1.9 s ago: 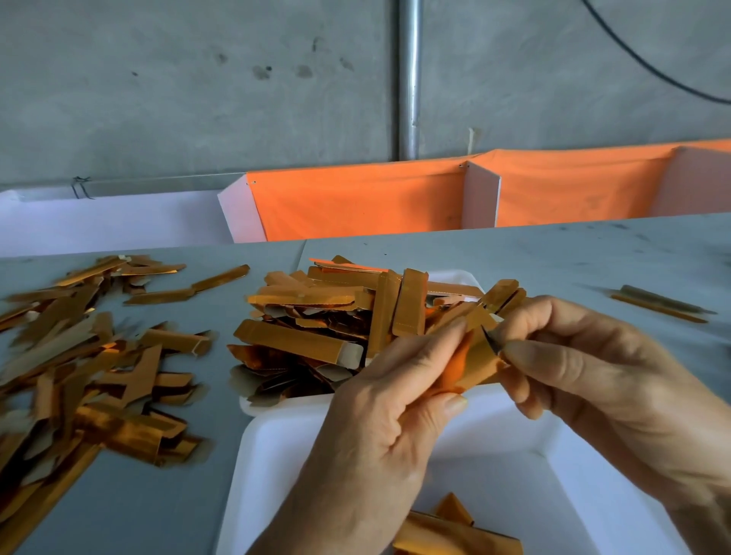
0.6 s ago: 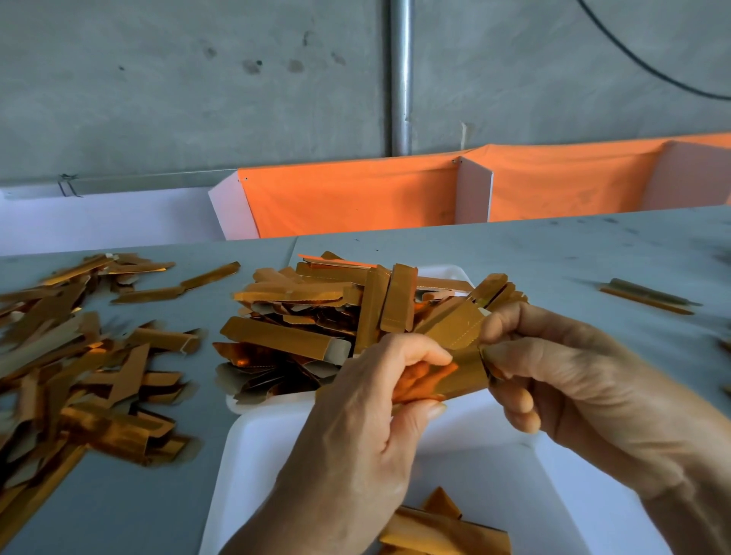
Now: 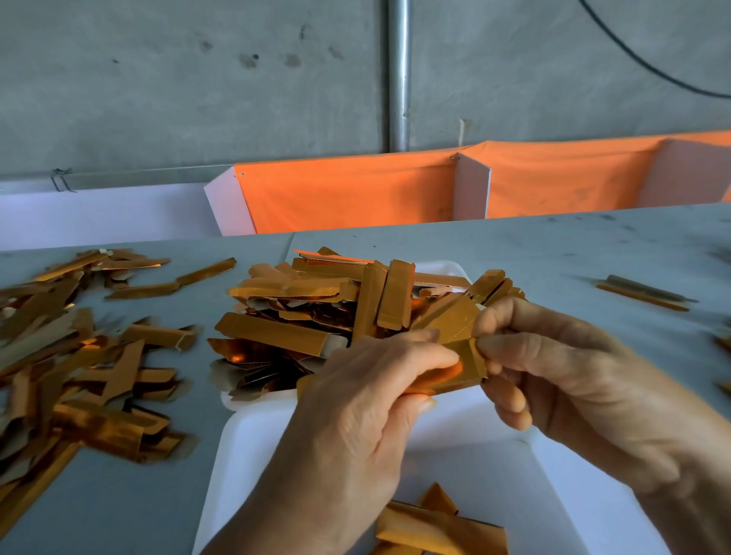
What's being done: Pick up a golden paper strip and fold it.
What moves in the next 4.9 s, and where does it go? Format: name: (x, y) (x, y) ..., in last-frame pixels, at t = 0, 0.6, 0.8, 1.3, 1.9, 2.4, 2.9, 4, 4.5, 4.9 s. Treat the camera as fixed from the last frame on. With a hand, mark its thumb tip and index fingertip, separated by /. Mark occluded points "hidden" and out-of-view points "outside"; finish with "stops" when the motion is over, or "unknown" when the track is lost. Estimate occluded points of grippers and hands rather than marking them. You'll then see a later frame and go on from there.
golden paper strip: (432, 372) (430, 378) (430, 378) (427, 376) (418, 374) (432, 369) (411, 389) (428, 382) (425, 376) (425, 385)
left hand: (440, 402)/(461, 347) (455, 406)/(468, 340) (450, 406)/(469, 337) (449, 410)/(453, 328) (426, 404)/(456, 331) (420, 375)/(445, 276) (429, 391)/(425, 353) (434, 383)/(439, 324) (428, 380)/(445, 354) (477, 401)/(457, 321)
right hand: (487, 357)/(485, 352) (501, 349)/(469, 335) (489, 350)/(460, 341) (467, 341)/(464, 347) (454, 367)/(410, 386) (436, 385)/(453, 375) (440, 353)/(434, 349) (433, 369)/(439, 368) (437, 359)/(434, 366) (436, 352)/(434, 365)

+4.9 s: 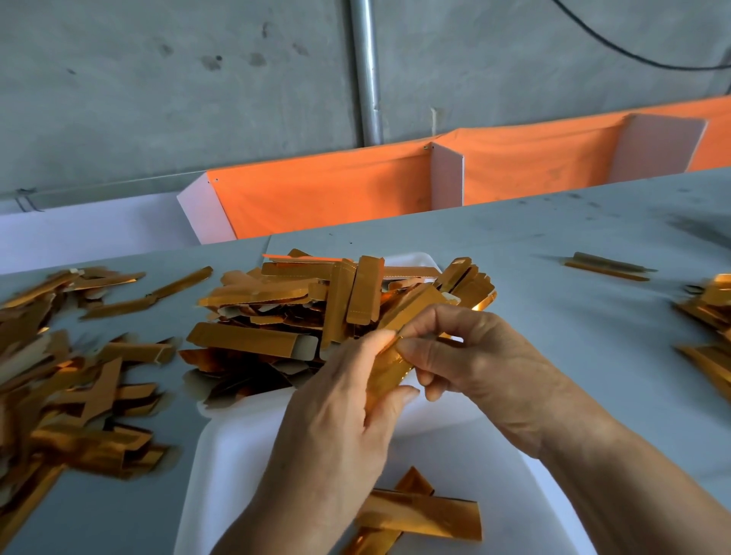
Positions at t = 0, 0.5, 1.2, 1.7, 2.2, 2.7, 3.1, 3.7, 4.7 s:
golden paper strip: (384, 375) (374, 372) (371, 375) (376, 387) (375, 390) (379, 388) (383, 386) (392, 383) (412, 481)
left hand: (430, 386)/(410, 312) (408, 392)/(409, 331) (403, 406)/(407, 334) (409, 406)/(414, 343) (406, 407)/(416, 352) (406, 405)/(411, 345) (409, 411)/(418, 335) (406, 401)/(415, 328) (366, 377)/(374, 375)
right hand: (394, 343)/(392, 356) (410, 337)/(406, 345) (408, 359)/(406, 361) (412, 382)/(416, 372) (410, 378)/(407, 365) (405, 374)/(410, 369) (403, 377)/(411, 369) (398, 365)/(412, 362) (396, 361)/(352, 320)

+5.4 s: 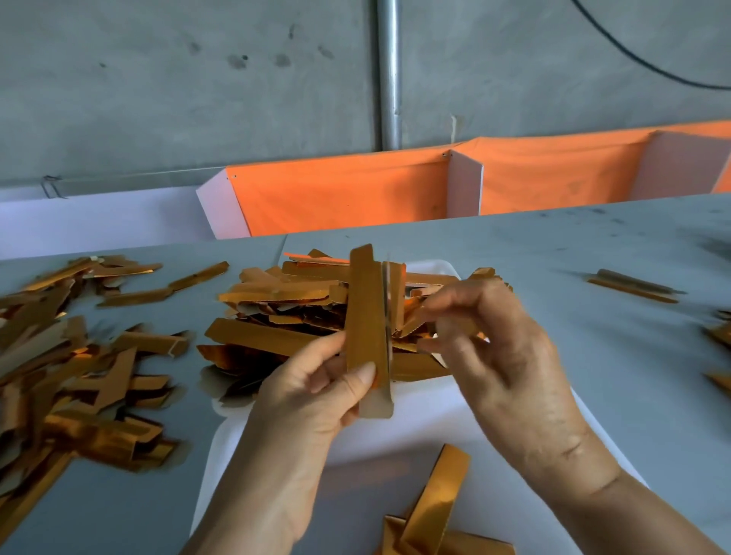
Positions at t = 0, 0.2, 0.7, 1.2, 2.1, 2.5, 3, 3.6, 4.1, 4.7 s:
golden paper strip: (368, 332) (396, 335) (397, 340) (400, 327) (402, 347) (405, 345) (424, 348) (431, 359) (427, 359) (426, 383)
left hand: (372, 373)/(369, 330) (394, 383)/(394, 336) (392, 371)/(393, 332) (390, 369)/(403, 338) (385, 381)/(413, 315) (387, 380)/(425, 343) (413, 388)/(410, 300) (422, 392)/(382, 330) (415, 397)/(418, 363) (441, 401)/(428, 357)
right hand: (435, 318)/(420, 310) (434, 324)/(416, 319) (411, 352)/(432, 308) (410, 363)/(422, 351) (418, 362)/(416, 363) (424, 369)/(415, 363) (415, 364)/(431, 344) (499, 285)/(479, 278) (415, 368)/(411, 371) (444, 326)/(449, 341)

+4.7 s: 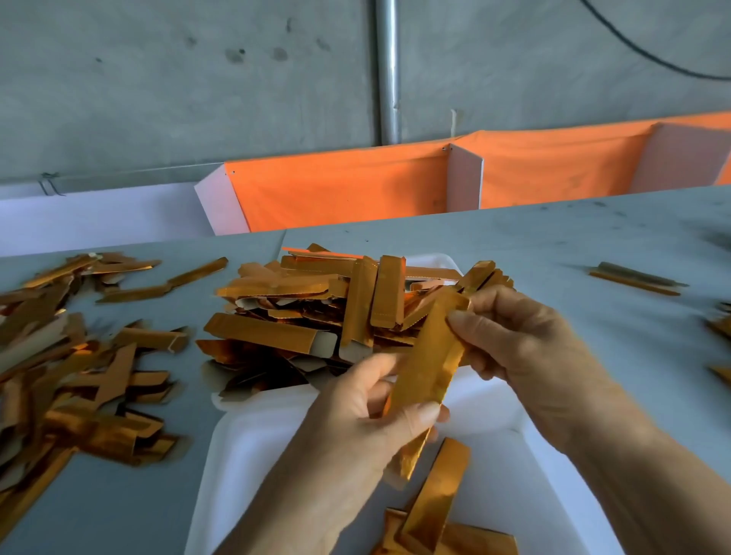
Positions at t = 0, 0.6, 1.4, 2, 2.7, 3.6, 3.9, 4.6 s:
golden paper strip: (427, 375) (420, 417) (419, 365) (423, 337) (427, 335) (426, 363) (445, 365) (425, 370)
left hand: (442, 393)/(429, 349) (432, 422)/(443, 375) (398, 368)/(412, 347) (406, 353)/(417, 344) (451, 381)/(419, 292) (437, 399)/(438, 319) (465, 403)/(444, 297) (413, 408)/(409, 359)
right hand: (445, 318)/(450, 333) (459, 329)/(419, 313) (456, 322)/(450, 338) (462, 316)/(426, 326) (472, 272)/(430, 306) (458, 345)/(456, 366) (476, 349)/(456, 364) (447, 360)/(438, 361)

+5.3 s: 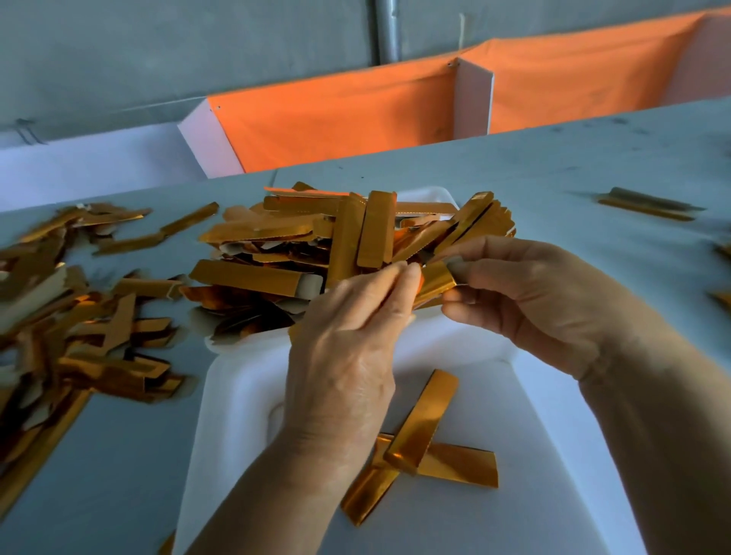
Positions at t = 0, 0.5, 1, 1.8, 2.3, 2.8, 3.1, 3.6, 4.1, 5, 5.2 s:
golden paper strip: (418, 287) (417, 286) (409, 285) (390, 301) (389, 306) (383, 293) (382, 299) (382, 300) (385, 305) stops
left hand: (392, 325)/(402, 271) (396, 314)/(398, 268) (393, 306)/(402, 250) (400, 314)/(410, 276) (402, 323)/(412, 278) (388, 305)/(398, 271) (393, 315)/(405, 276) (388, 315)/(399, 276) (390, 320)/(400, 283) (389, 321)/(402, 289) (392, 322)/(405, 289)
right hand: (446, 268)/(432, 268) (440, 265)/(426, 268) (449, 261)/(434, 263) (449, 270)/(433, 269) (437, 281)/(437, 284) (446, 287)/(432, 269) (421, 293)/(433, 279) (431, 274)/(420, 266) (431, 295)/(424, 282) (434, 294)/(417, 282) (436, 277)/(420, 272)

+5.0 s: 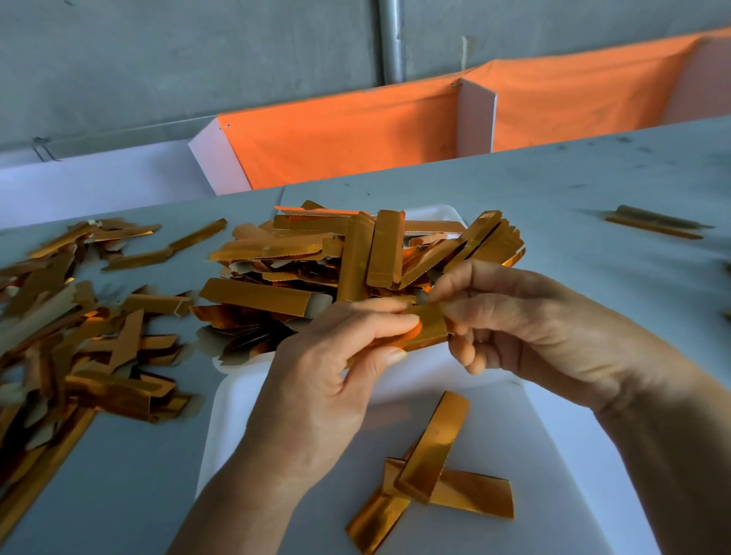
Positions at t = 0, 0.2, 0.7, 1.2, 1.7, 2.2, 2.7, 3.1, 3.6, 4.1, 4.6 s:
golden paper strip: (402, 333) (400, 332) (391, 332) (393, 327) (351, 311) (392, 316) (408, 326) (402, 337) (400, 341) (395, 344) (385, 348)
left hand: (401, 344)/(415, 312) (406, 345)/(417, 312) (405, 349)/(422, 308) (416, 344)/(417, 285) (383, 308)/(313, 254) (382, 314)/(391, 267) (408, 328)/(412, 267) (402, 328)/(422, 328) (434, 355)/(421, 310) (424, 364)/(437, 313) (410, 363)/(415, 314)
right hand: (448, 318)/(430, 305) (451, 301)/(434, 295) (453, 294)/(426, 296) (443, 270)/(399, 330) (384, 385)/(407, 356) (415, 288)/(413, 276) (411, 318)/(411, 319) (409, 319)/(401, 323) (405, 311)/(408, 316) (439, 310)/(421, 314) (415, 320)/(419, 321)

